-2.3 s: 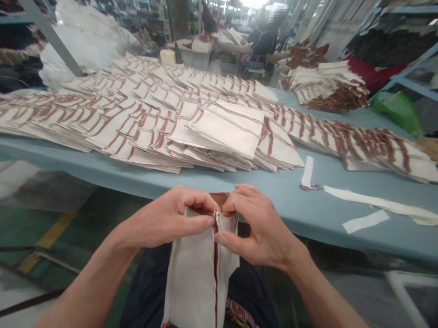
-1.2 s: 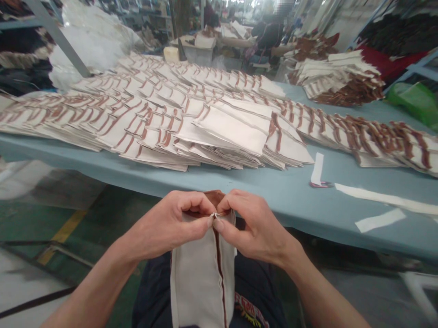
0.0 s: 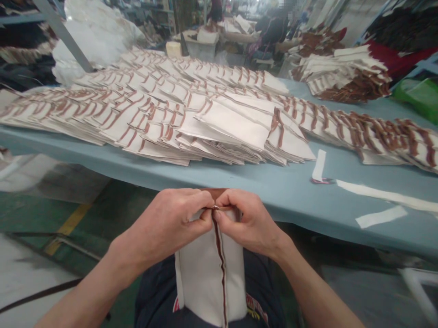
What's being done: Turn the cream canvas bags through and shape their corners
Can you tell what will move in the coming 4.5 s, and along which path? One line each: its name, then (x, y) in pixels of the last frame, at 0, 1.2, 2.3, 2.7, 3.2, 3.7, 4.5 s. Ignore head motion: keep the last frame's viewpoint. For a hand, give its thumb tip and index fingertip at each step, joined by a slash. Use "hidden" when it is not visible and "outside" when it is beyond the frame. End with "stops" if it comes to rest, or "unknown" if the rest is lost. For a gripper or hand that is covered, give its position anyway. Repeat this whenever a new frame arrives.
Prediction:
cream canvas bag with brown lining: (210, 262) (212, 262) (218, 252) (221, 230) (215, 239) (219, 250) (211, 252)
left hand: (201, 210)/(209, 216) (204, 223)/(199, 225) (212, 206)/(210, 221) (208, 210)/(213, 215) (207, 217)/(219, 220) (214, 227)/(212, 235) (219, 217)/(214, 233)
right hand: (219, 212)/(222, 218) (212, 223)/(223, 226) (227, 209)/(227, 212) (223, 217)/(227, 220) (226, 222)/(228, 222) (236, 229)/(233, 239) (238, 219)/(240, 236)

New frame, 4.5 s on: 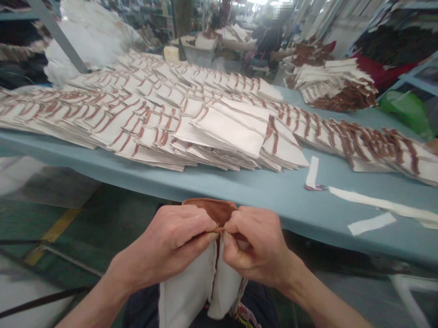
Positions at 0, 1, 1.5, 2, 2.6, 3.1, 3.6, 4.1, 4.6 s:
cream canvas bag with brown lining: (203, 269) (205, 267) (206, 269) (220, 255) (208, 265) (193, 276) (188, 266) (182, 269) (184, 271)
left hand: (213, 229)/(208, 247) (203, 235)/(201, 248) (215, 232)/(204, 233) (199, 225)/(196, 231) (215, 239)/(222, 247) (208, 233)/(206, 241) (204, 229)/(201, 243) (201, 229)/(203, 239) (190, 226)/(184, 236)
right hand: (232, 231)/(235, 250) (233, 236)/(230, 243) (227, 233)/(229, 238) (241, 232)/(244, 233) (243, 230)/(240, 228) (215, 233)/(222, 230) (207, 236)/(215, 233) (209, 229)/(208, 236) (211, 221)/(208, 232)

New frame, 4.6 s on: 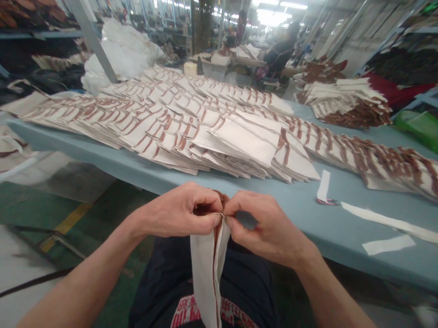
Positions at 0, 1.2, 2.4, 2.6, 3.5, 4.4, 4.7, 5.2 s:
cream canvas bag with brown lining: (208, 260) (223, 261) (221, 257) (217, 255) (217, 266) (219, 266) (217, 263) (220, 259)
left hand: (212, 222)/(208, 229) (221, 224)/(219, 238) (214, 222)/(214, 234) (218, 219)/(207, 232) (228, 234)/(210, 248) (211, 226)/(211, 241) (217, 220)/(215, 237) (222, 228)/(214, 241)
right hand: (231, 218)/(229, 228) (237, 231)/(247, 234) (236, 234)/(238, 239) (232, 231)/(230, 237) (230, 241)/(239, 249) (231, 231)/(233, 241) (233, 228)/(236, 238) (231, 234)/(238, 244)

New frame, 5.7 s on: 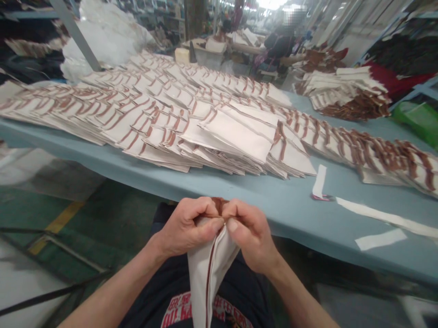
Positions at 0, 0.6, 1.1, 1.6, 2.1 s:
cream canvas bag with brown lining: (210, 262) (204, 267) (241, 264) (226, 274) (214, 266)
left hand: (223, 220)/(207, 229) (228, 224)/(213, 229) (199, 186)/(204, 222) (224, 240)/(219, 247) (201, 236)/(205, 241)
right hand: (225, 222)/(231, 233) (228, 226)/(238, 235) (273, 197)/(280, 212) (239, 230)/(239, 238) (215, 233)/(221, 238)

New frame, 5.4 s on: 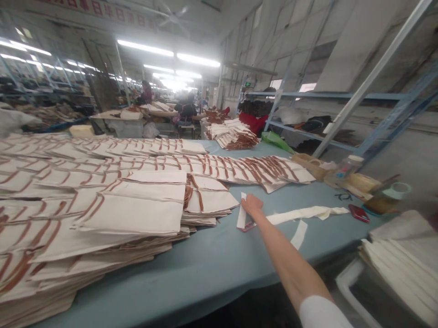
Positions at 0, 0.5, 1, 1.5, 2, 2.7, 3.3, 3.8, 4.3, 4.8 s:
short white fabric strip: (242, 212) (245, 197) (192, 308) outside outside outside outside outside outside outside
right hand: (242, 200)/(246, 197) (242, 187)/(242, 187) (173, 312)/(177, 309) outside outside unknown

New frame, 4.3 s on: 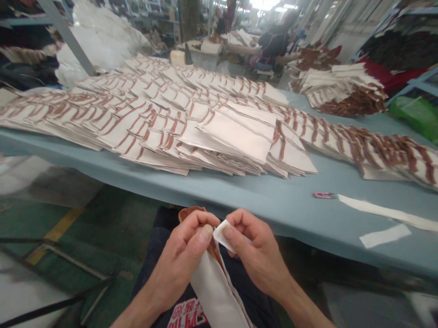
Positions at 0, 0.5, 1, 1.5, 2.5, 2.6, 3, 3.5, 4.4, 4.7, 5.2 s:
cream canvas bag with brown lining: (216, 282) (201, 282) (199, 248) (211, 252) (208, 251) (208, 250) (206, 246) (206, 234) (205, 249) (212, 281) (213, 285)
short white fabric strip: (223, 236) (210, 252) (210, 255) (216, 233) (212, 232) (212, 232) (211, 230) (208, 233) (209, 253) (215, 270) (225, 271)
left hand: (213, 227)/(213, 238) (202, 256)/(193, 269) (202, 231)/(201, 258) (207, 221)/(196, 247) (208, 229)/(209, 241) (208, 231)/(208, 238) (207, 230)/(206, 239) (205, 232)/(210, 242) (194, 244)/(204, 252) (195, 247)/(200, 258) (205, 239)/(212, 248)
right hand: (221, 226)/(224, 238) (209, 242)/(210, 255) (212, 245)/(220, 261) (218, 226)/(221, 239) (216, 225)/(215, 236) (215, 224)/(215, 235) (214, 223)/(213, 233) (214, 225)/(213, 236) (201, 238)/(211, 245) (197, 235)/(214, 249) (226, 212)/(218, 214)

